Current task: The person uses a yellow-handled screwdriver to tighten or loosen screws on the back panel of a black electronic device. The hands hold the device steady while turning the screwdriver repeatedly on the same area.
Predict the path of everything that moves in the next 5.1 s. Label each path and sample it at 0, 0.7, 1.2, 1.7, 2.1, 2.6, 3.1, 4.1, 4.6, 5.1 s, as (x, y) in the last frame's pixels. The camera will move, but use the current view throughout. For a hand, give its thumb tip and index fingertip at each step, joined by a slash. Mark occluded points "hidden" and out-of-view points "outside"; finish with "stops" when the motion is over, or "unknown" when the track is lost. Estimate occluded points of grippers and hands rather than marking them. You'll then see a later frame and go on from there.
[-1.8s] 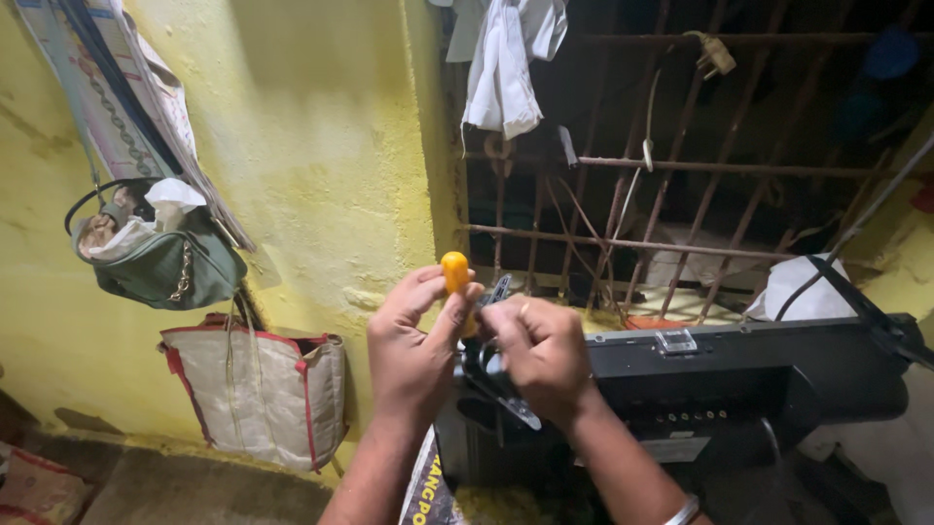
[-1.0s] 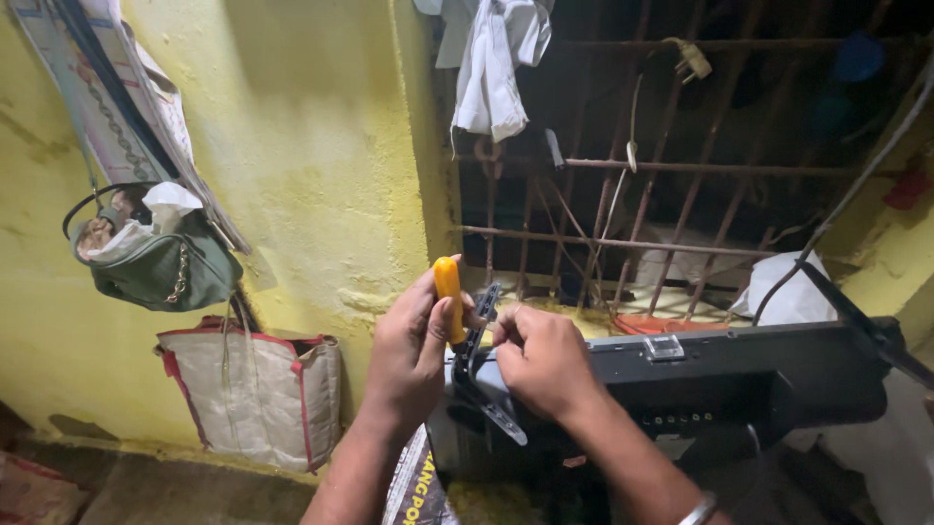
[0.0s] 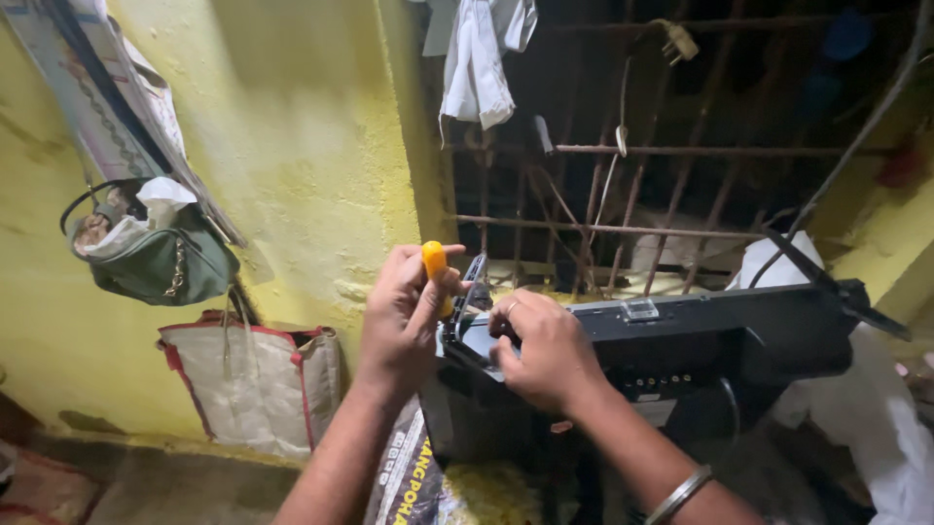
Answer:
left hand: (445, 275)/(456, 257) (434, 276)/(432, 239) (439, 270)/(421, 217) (450, 268)/(439, 235) (437, 265)/(441, 222) (436, 260)/(432, 229) (440, 259)/(432, 237) (438, 259)/(440, 233) (442, 259)/(443, 227) (439, 258)/(432, 227)

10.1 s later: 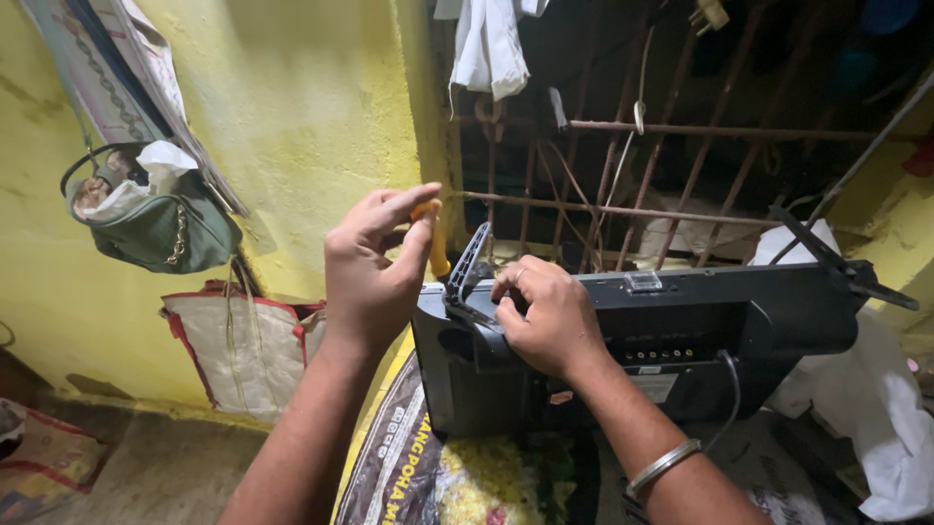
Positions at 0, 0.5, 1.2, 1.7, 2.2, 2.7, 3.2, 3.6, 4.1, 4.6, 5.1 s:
left hand: (430, 214)/(437, 185) (435, 219)/(445, 189) (457, 219)/(448, 193) (441, 210)/(449, 188) (432, 208)/(438, 188) (461, 211)/(457, 188) (447, 209)/(454, 185) (457, 211)/(449, 177) (458, 214)/(448, 192) (458, 218)/(461, 197) (458, 222)/(459, 195)

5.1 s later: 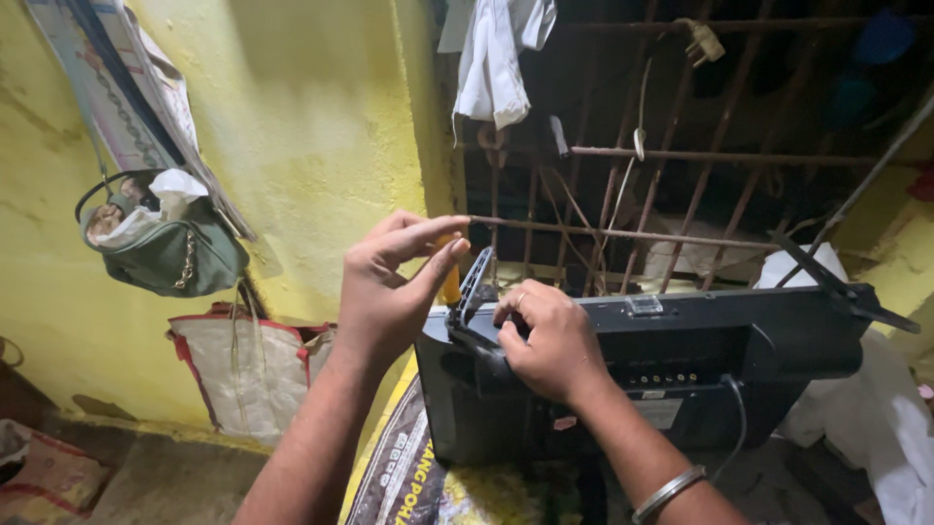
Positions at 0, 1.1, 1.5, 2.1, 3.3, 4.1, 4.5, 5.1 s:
yellow-handled screwdriver: (450, 274) (446, 270) (439, 272) (442, 270) (434, 265) (432, 265) (449, 242) (440, 236)
left hand: (460, 249)/(461, 223) (451, 236)/(456, 226) (441, 236)/(435, 207) (451, 242)/(443, 211) (425, 229)/(443, 230) (424, 224)/(444, 237) (458, 224)/(454, 230) (452, 217)/(451, 216)

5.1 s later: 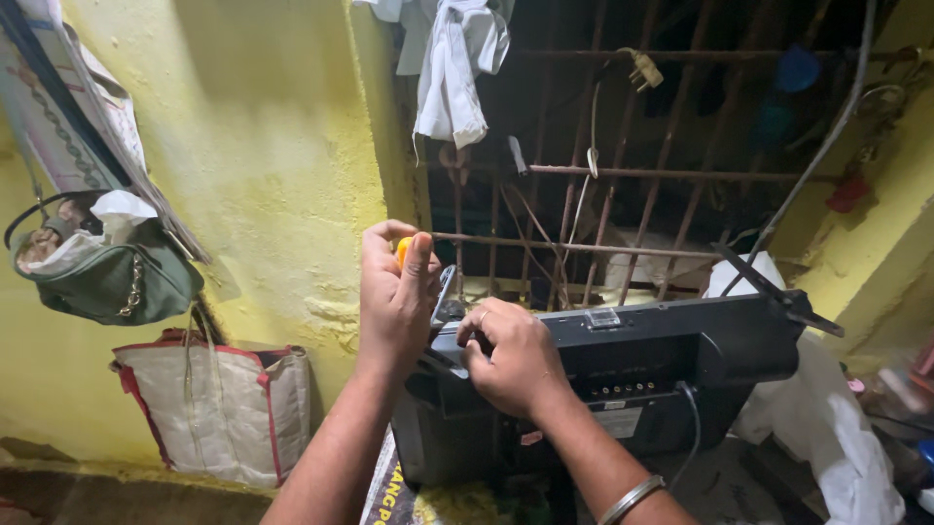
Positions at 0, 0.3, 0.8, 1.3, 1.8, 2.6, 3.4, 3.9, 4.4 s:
yellow-handled screwdriver: (407, 260) (411, 260) (424, 271) (414, 267) (415, 263) (408, 266) (423, 272) stops
left hand: (418, 241)/(417, 240) (412, 249)/(431, 263) (417, 252)/(433, 269) (430, 251)/(423, 261) (412, 250)/(430, 269) (411, 247)/(426, 270) (411, 249)/(430, 246) (414, 245)/(436, 259) (412, 248)/(434, 260)

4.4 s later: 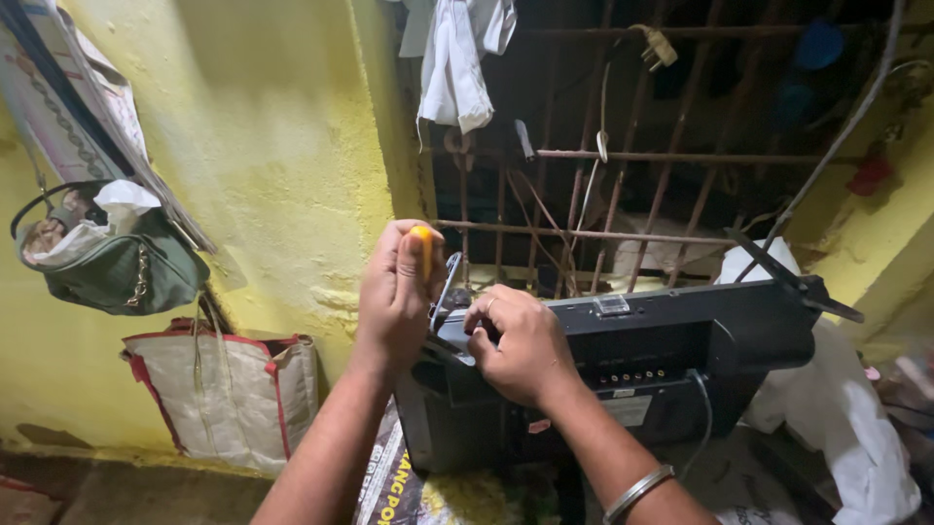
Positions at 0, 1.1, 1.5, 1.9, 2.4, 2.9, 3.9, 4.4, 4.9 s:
left hand: (414, 237)/(436, 249) (432, 231)/(435, 245) (439, 238)/(451, 251) (437, 237)/(457, 248) (418, 229)/(421, 237) (422, 238)/(447, 247) (437, 242)/(425, 238) (434, 246)/(434, 244) (424, 240)/(424, 251)

